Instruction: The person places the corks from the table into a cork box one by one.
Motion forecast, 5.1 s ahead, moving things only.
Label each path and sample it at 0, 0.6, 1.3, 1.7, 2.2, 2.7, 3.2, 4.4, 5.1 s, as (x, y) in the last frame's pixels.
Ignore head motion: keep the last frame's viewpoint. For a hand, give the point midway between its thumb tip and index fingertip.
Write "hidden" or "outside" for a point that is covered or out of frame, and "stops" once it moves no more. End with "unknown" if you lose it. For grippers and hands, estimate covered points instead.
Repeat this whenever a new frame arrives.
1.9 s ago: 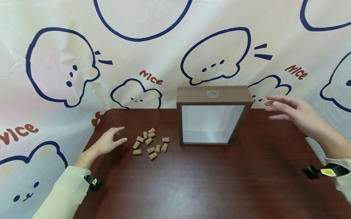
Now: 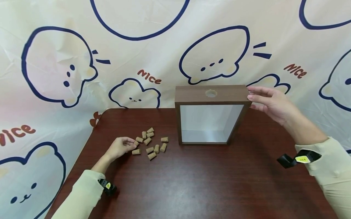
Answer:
tan cork: (135, 144) (133, 141) (142, 121) (150, 107) (164, 88) (190, 80) (201, 81) (188, 138) (188, 138)
left hand: (132, 145) (130, 141) (138, 121) (146, 108) (161, 89) (188, 81) (199, 83) (201, 80) (131, 117)

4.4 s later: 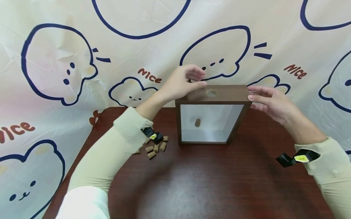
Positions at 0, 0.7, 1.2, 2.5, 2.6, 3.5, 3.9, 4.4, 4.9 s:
tan cork: (138, 151) (138, 151) (138, 151) (136, 150) (136, 150) (132, 141) (134, 125) (144, 105) (159, 89)
left hand: (201, 80) (132, 116) (124, 141) (135, 150) (135, 150) (131, 140) (133, 125) (144, 106) (159, 90)

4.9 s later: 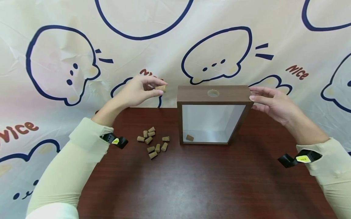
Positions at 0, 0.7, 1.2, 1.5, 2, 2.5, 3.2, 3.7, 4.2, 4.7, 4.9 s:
tan cork: (161, 89) (193, 79) (200, 77) (208, 79) (213, 85) (187, 131) stops
left hand: (162, 90) (191, 80) (199, 78) (206, 80) (211, 85) (209, 83) (158, 95) (134, 117) (127, 133) (134, 137) (136, 137)

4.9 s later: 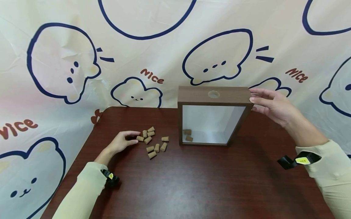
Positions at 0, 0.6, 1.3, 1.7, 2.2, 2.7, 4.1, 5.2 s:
tan cork: (140, 139) (140, 139) (133, 133) (132, 122) (143, 101) (163, 89) (206, 81) (211, 84)
left hand: (135, 137) (137, 139) (131, 132) (130, 121) (140, 100) (161, 89) (204, 82) (209, 85)

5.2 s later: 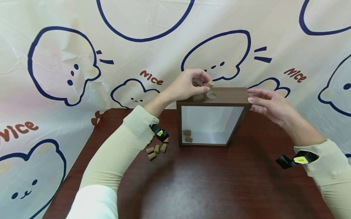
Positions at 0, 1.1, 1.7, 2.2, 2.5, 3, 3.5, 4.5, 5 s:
tan cork: (210, 85) (205, 139) stops
tan cork: (145, 135) (145, 135) (145, 135) (145, 135) (145, 135) (145, 135) (145, 135) (138, 131) (135, 122)
left hand: (207, 86) (210, 89) (169, 88) (141, 108) (136, 119) (135, 129) (139, 133) (136, 131) (133, 121)

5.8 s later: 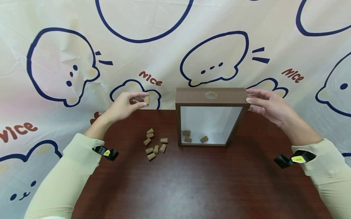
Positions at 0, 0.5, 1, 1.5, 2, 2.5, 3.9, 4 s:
tan cork: (146, 100) (163, 88) (186, 83) (201, 85) (203, 85) (205, 87) (209, 109) (209, 109)
left hand: (144, 99) (162, 88) (185, 83) (199, 85) (201, 86) (204, 85) (209, 87) (207, 86)

